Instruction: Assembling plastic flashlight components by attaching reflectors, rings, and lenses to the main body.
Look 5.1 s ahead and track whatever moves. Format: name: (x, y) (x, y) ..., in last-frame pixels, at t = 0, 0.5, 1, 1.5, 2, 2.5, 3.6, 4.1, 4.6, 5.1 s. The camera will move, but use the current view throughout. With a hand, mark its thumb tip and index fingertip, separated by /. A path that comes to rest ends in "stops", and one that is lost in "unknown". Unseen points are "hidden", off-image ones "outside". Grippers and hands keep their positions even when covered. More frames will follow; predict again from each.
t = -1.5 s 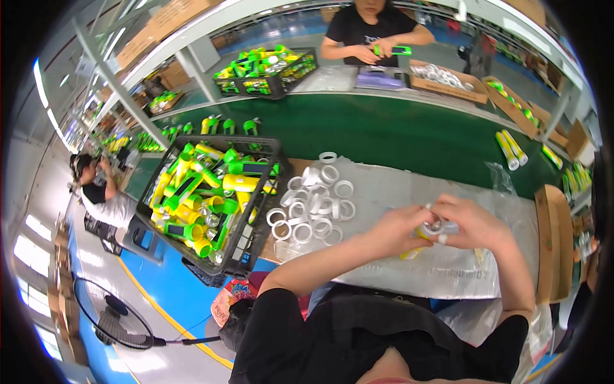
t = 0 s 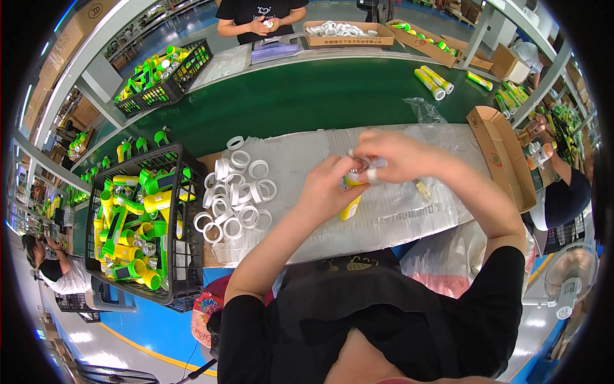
yellow-green flashlight: (353, 195) (350, 199) (353, 182) (355, 75) (437, 85) stops
yellow-green flashlight: hidden hidden hidden hidden (103, 211) (309, 185) (342, 228) (355, 230) (350, 229) (342, 230)
white plastic ring: (361, 169) (365, 172) (377, 164) (428, 116) (447, 97) stops
clear plastic lens: hidden hidden hidden hidden hidden hidden hidden (305, 182) (335, 203) (333, 192)
silver reflector: hidden hidden hidden hidden hidden hidden (334, 206) (347, 208) (336, 206) (334, 194)
left hand: (363, 185)/(358, 167) (365, 190)/(364, 171) (352, 204)/(353, 166) (142, 200)/(123, 188) (108, 229)/(97, 224) (305, 205)/(297, 178) (318, 185)/(310, 168) (314, 191)/(306, 168) (329, 211)/(337, 190) (324, 205)/(334, 191)
right hand: (357, 177)/(369, 151) (363, 187)/(360, 165) (372, 160)/(359, 152) (374, 77)/(377, 72) (325, 99)/(321, 83) (317, 202)/(295, 158) (336, 208)/(324, 200) (350, 209)/(337, 202) (337, 211)/(325, 200) (331, 202)/(316, 196)

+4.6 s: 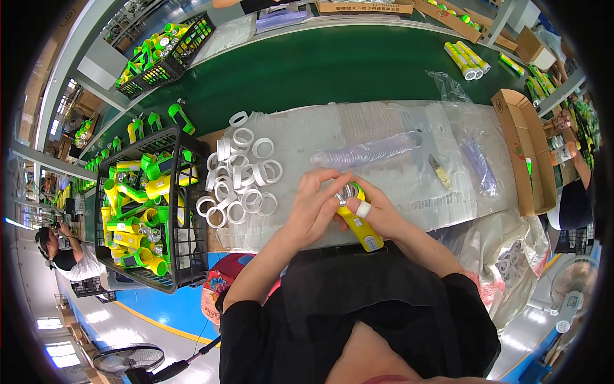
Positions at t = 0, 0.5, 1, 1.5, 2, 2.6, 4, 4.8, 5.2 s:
yellow-green flashlight: (360, 219) (353, 219) (346, 182) (342, 176) (347, 181) (362, 180) (337, 182) (379, 61) (379, 61)
yellow-green flashlight: (530, 173) (530, 173) (530, 173) (530, 173) (530, 173) (530, 173) (530, 173) (523, 171) (479, 153)
white plastic ring: hidden hidden hidden (331, 146) (346, 157) (378, 160) (356, 166) (387, 75) (387, 75)
white plastic ring: (529, 160) (529, 160) (529, 160) (529, 160) (529, 160) (529, 160) (529, 160) (526, 155) (494, 118)
clear plastic lens: (344, 190) (343, 177) (342, 165) (347, 161) hidden hidden hidden hidden hidden
silver reflector: (346, 193) (344, 179) (342, 166) (346, 162) hidden hidden hidden hidden hidden
left hand: (338, 199)/(348, 175) (332, 192)/(345, 176) (268, 153)/(270, 129) (324, 159)/(318, 142) (341, 182)/(344, 158) (377, 180)/(373, 157) (364, 166)/(346, 154) (379, 88)/(377, 75) (456, 130)/(452, 96)
right hand: (347, 198)/(334, 185) (340, 189)/(324, 180) (334, 175)/(330, 154) (334, 172)/(332, 149) (343, 165)/(343, 133) (385, 172)/(380, 156) (332, 210)/(333, 191) (521, 177)/(527, 175) (471, 162)/(455, 146)

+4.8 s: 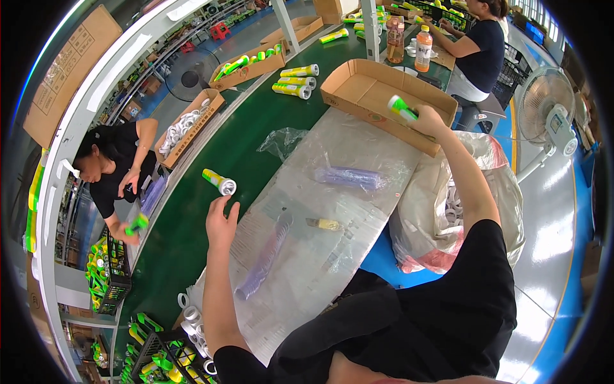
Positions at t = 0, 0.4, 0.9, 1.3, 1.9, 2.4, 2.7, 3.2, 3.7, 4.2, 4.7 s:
yellow-green flashlight: (408, 113) (313, 202) (256, 318) (262, 300) (264, 300) (257, 296) (263, 294) (265, 291) (266, 294) (263, 297) (259, 304)
white plastic ring: (394, 103) (283, 178) (232, 328) (229, 331) (236, 326) (225, 320) (180, 356) hidden hidden hidden hidden
white plastic ring: hidden hidden (179, 310) (179, 310) (179, 310) (179, 310) (179, 310) (179, 310) (185, 299) (177, 295) (242, 312)
left hand: (237, 204)/(229, 195) (273, 217)/(263, 178) (263, 313)/(249, 299) (258, 320)/(219, 291) (261, 310)/(215, 292) (254, 303)/(215, 291) (206, 330)/(168, 323) unknown
right hand: (409, 122)/(415, 112) (312, 219)/(299, 210) (268, 327)/(248, 313) (264, 313)/(254, 302) (266, 313)/(256, 302) (263, 310)/(253, 296) (263, 306)/(263, 298) (265, 305)/(265, 297) (267, 306)/(262, 299) (266, 312)/(259, 302) (266, 317)/(247, 296)

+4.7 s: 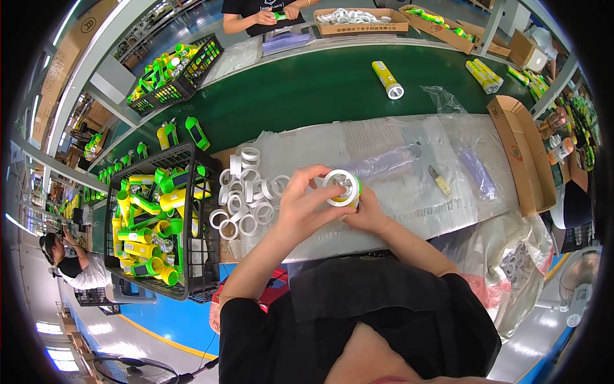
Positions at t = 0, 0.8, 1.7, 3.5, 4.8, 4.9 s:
yellow-green flashlight: (345, 195) (350, 207) (344, 204) (350, 216) (344, 195) (345, 171)
white plastic ring: (340, 187) (357, 184) (354, 186) (361, 185) (320, 155) (326, 140)
left hand: (347, 207)/(342, 187) (364, 205)/(351, 184) (367, 203)/(350, 187) (372, 193)/(356, 177) (329, 144)/(333, 132) (313, 131)/(321, 120)
right hand: (333, 212)/(333, 180) (368, 193)/(355, 173) (374, 195)/(363, 184) (357, 195)/(369, 160) (347, 211)/(335, 202) (346, 174)/(335, 171)

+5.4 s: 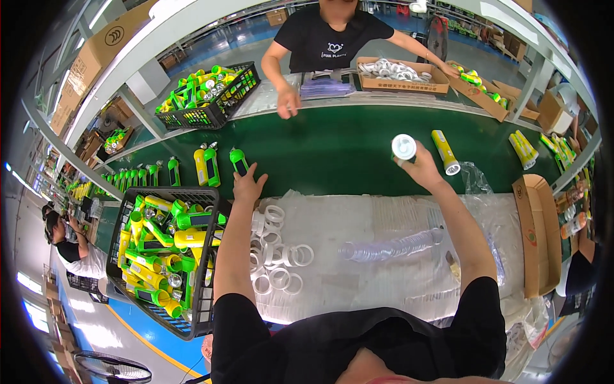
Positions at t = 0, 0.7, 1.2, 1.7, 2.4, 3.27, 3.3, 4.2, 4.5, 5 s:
yellow-green flashlight: (406, 153) (428, 195) stops
yellow-green flashlight: (240, 164) (360, 246) (362, 324) (366, 325) (373, 314) (364, 297) (366, 293) (366, 292) (370, 307) (373, 301)
white plastic ring: (404, 147) (426, 211) stops
white plastic ring: (302, 255) (302, 255) (302, 255) (302, 255) (302, 255) hidden hidden (349, 259) (368, 263) (386, 265)
silver reflector: hidden (397, 206) (353, 268) (357, 300) (367, 282) (369, 260) (371, 257) (363, 256) hidden hidden
left hand: (264, 176)/(253, 164) (359, 269)/(365, 251) (356, 265)/(368, 255) (369, 315)/(376, 270) (356, 277)/(362, 255) (344, 263)/(342, 238) (333, 261)/(332, 236) (348, 282)/(350, 263) (361, 281)/(366, 260) (384, 280)/(383, 264)
right hand: (399, 160)/(396, 142) (365, 207)/(358, 204) (354, 311)/(346, 290) (356, 296)/(351, 274) (367, 286)/(357, 272) (365, 267)/(359, 248) (362, 267)/(357, 249) (353, 267)/(352, 239) (366, 278)/(368, 251) (395, 273)/(390, 263)

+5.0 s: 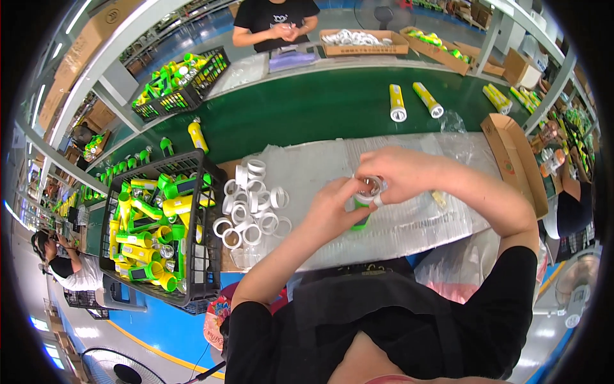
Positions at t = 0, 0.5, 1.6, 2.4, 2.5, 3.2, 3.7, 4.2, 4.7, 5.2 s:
yellow-green flashlight: (363, 207) (366, 212) (366, 211) (365, 201) (362, 227) (380, 94) stops
yellow-green flashlight: (182, 205) (182, 205) (182, 205) (182, 205) (182, 205) (188, 206) (178, 194) (356, 237) (352, 243) (364, 231)
white plastic ring: (369, 186) (372, 193) (372, 184) (390, 178) (390, 192) (390, 130) (389, 108) stops
silver reflector: hidden hidden hidden hidden hidden hidden hidden (338, 193) (317, 212) (353, 204)
left hand: (371, 208)/(367, 189) (373, 210)/(371, 191) (375, 200)/(371, 181) (372, 233)/(369, 163) (367, 235)/(375, 180) (186, 211)/(182, 190) (177, 205)/(178, 180) (321, 223)/(325, 209) (328, 209)/(328, 186) (336, 192)/(325, 170)
right hand: (380, 197)/(373, 185) (382, 202)/(373, 185) (369, 196)/(378, 173) (388, 191)/(387, 165) (388, 191)/(381, 168) (386, 103)/(393, 92) (304, 166)/(290, 170) (351, 200)/(331, 208) (338, 229)/(329, 224) (358, 200)/(345, 198)

